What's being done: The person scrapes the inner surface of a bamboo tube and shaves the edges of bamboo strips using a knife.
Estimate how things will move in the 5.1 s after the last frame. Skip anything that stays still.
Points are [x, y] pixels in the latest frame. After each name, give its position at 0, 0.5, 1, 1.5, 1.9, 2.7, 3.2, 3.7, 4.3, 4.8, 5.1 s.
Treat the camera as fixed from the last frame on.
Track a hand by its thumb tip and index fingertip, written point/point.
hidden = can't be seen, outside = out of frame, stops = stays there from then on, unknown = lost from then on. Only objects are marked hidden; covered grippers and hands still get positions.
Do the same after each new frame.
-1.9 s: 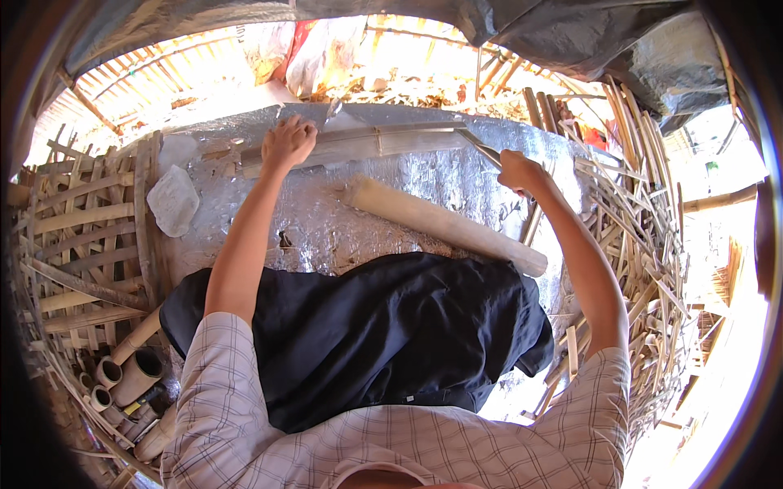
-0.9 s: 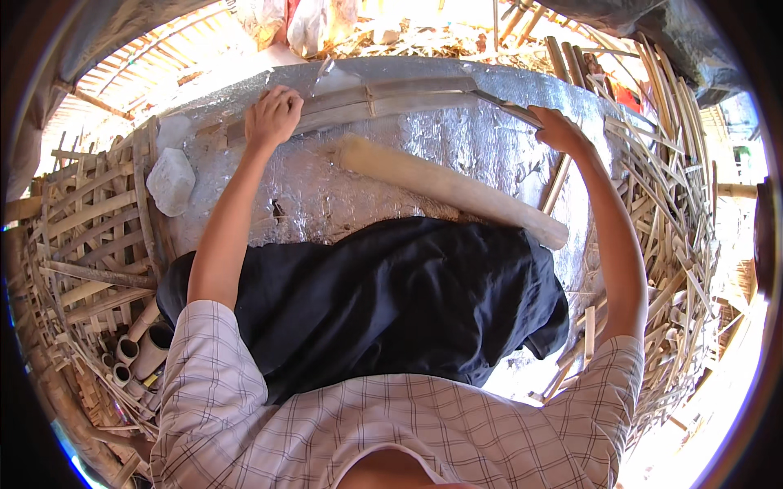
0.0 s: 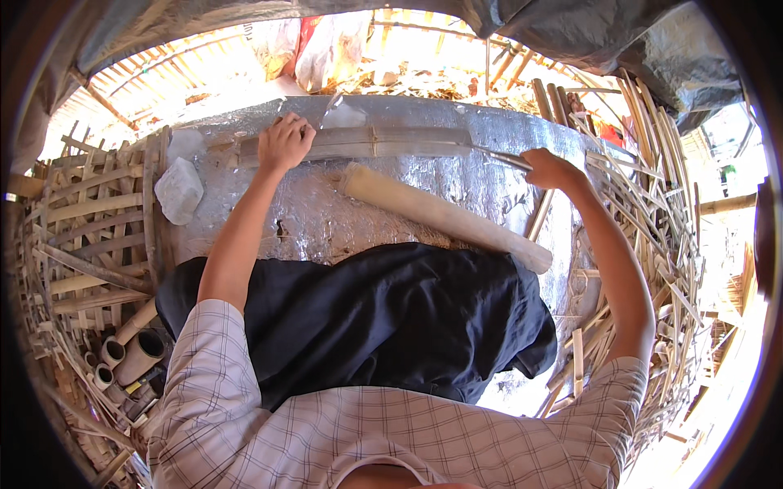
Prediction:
gray bamboo tube: [355, 143] [358, 167] [354, 172] [353, 171] [360, 163] [361, 170] [361, 171] [361, 168] [363, 167] [362, 171] [360, 174]
metal-handled knife: [508, 159] [513, 218] [507, 236] [508, 242] [513, 224] [515, 225] [503, 206] [497, 209] [511, 207] [503, 202] [493, 165]
left hand: [311, 126]/[307, 128] [314, 139]/[309, 133] [308, 144]/[308, 131] [296, 145]/[295, 139] [308, 138]/[305, 123] [422, 213]/[427, 169] [424, 209]/[417, 164] [424, 206]/[415, 159] [422, 203]/[414, 159] [422, 208]/[416, 163] [425, 213]/[419, 166]
right hand: [533, 180]/[526, 165] [534, 240]/[531, 226] [531, 263]/[530, 246] [540, 283]/[540, 255] [536, 256]/[535, 236] [538, 246]/[531, 227] [526, 220]/[524, 208] [523, 236]/[522, 226] [538, 221]/[536, 211] [519, 209]/[520, 211] [516, 151]/[513, 148]

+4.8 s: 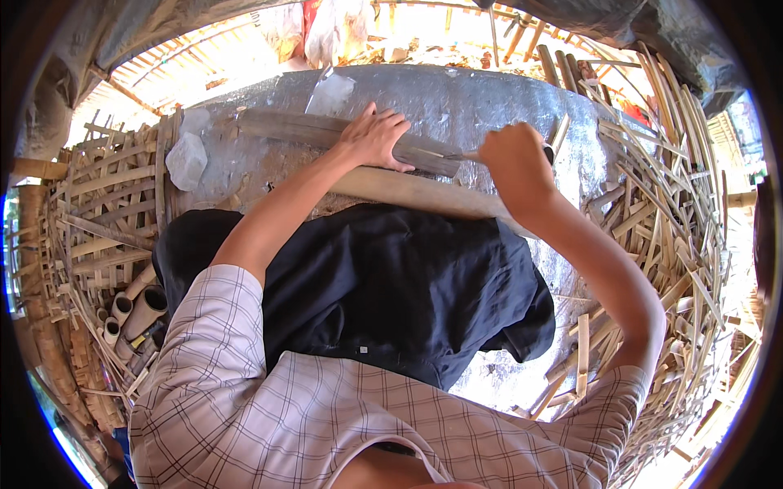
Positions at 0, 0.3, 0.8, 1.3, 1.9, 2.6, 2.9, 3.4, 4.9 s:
metal-handled knife: [483, 156] [474, 121] [518, 161] [520, 174] [525, 182] stops
left hand: [408, 170]/[402, 126] [411, 175]/[404, 129] [414, 170]/[406, 128] [405, 164]/[405, 131] [91, 357]/[92, 78] unknown
right hand: [501, 164]/[503, 166] [497, 105]/[494, 102] [548, 192]/[548, 174] [544, 193]/[550, 186] [464, 175]/[462, 173] stops

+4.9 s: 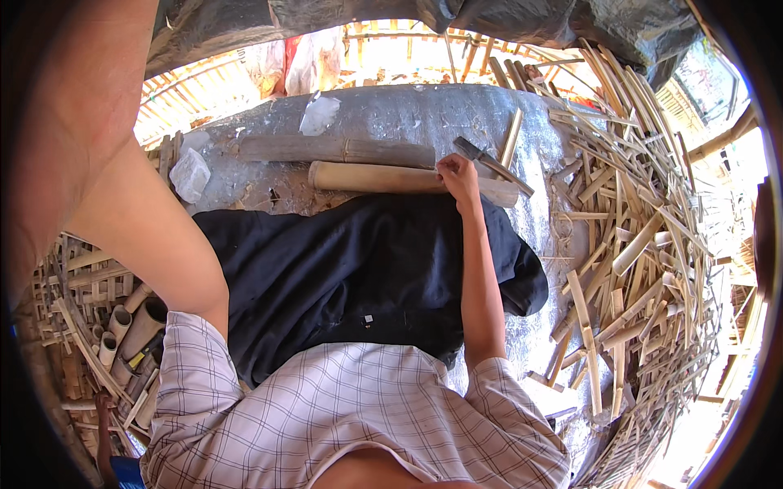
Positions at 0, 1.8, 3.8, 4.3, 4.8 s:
right hand: [440, 164]/[438, 165] [438, 165]/[437, 166] [439, 166]/[438, 165] [441, 166]/[439, 166] [406, 178]/[399, 176]

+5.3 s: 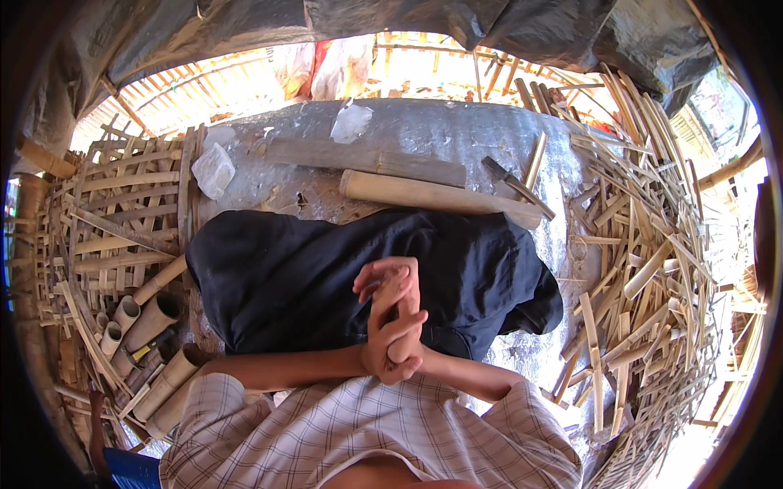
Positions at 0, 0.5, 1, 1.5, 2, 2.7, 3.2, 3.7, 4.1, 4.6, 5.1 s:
gray bamboo tube: [368, 160] [368, 160] [368, 160] [368, 160] [368, 160] [374, 160] [372, 159] [377, 95] [372, 88] [399, 92] [409, 103]
metal-handled knife: [516, 185] [516, 185] [516, 185] [516, 185] [516, 185] [516, 185] [516, 185] [516, 185] [506, 179] [542, 106] [547, 120]
left hand: [415, 366]/[420, 316] [425, 350]/[421, 305] [382, 348]/[408, 329] [409, 358]/[439, 333] [407, 354]/[436, 323] [403, 185]/[412, 162] [429, 182]/[438, 158] [435, 87]/[430, 42] [392, 27]/outside [435, 50]/outside [437, 69]/[415, 8]
right hand: [390, 308]/[379, 272] [384, 312]/[373, 287] [343, 360]/[317, 310] [347, 374]/[338, 321] [344, 365]/[329, 321] [460, 176]/[471, 159] [457, 176]/[466, 159] [508, 164]/[516, 154] [516, 193]/[524, 181] [531, 129]/[530, 140] [574, 135]/[545, 165]

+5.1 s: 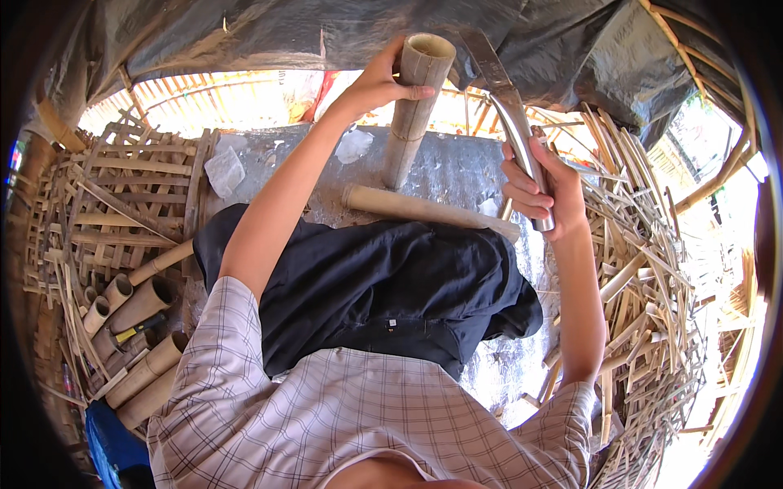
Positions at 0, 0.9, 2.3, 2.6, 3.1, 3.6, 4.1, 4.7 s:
gray bamboo tube: [410, 123] [421, 123] [422, 125] [420, 122] [440, 118] [433, 115] stops
metal-handled knife: [511, 120] [516, 112] [511, 113] [501, 105] [468, 88] [400, 49] [400, 31] [411, 32]
tan wooden club: [432, 211] [432, 211] [432, 211] [432, 211] [432, 211] [423, 210] [494, 186] [506, 56]
left hand: [436, 95]/[422, 47] [448, 95]/[440, 50] [443, 96]/[440, 56] [439, 90]/[436, 53] [457, 89]/[444, 98] [379, 79]/[362, 76] [379, 53]/[370, 46] [368, 56]/[360, 54]
right hand: [535, 137]/[514, 158] [516, 148]/[530, 164] [520, 146]/[535, 139] [500, 152]/[521, 141] [461, 91]/[442, 91] [486, 228]/[477, 211] [572, 188]/[567, 177] [584, 182]/[599, 140]

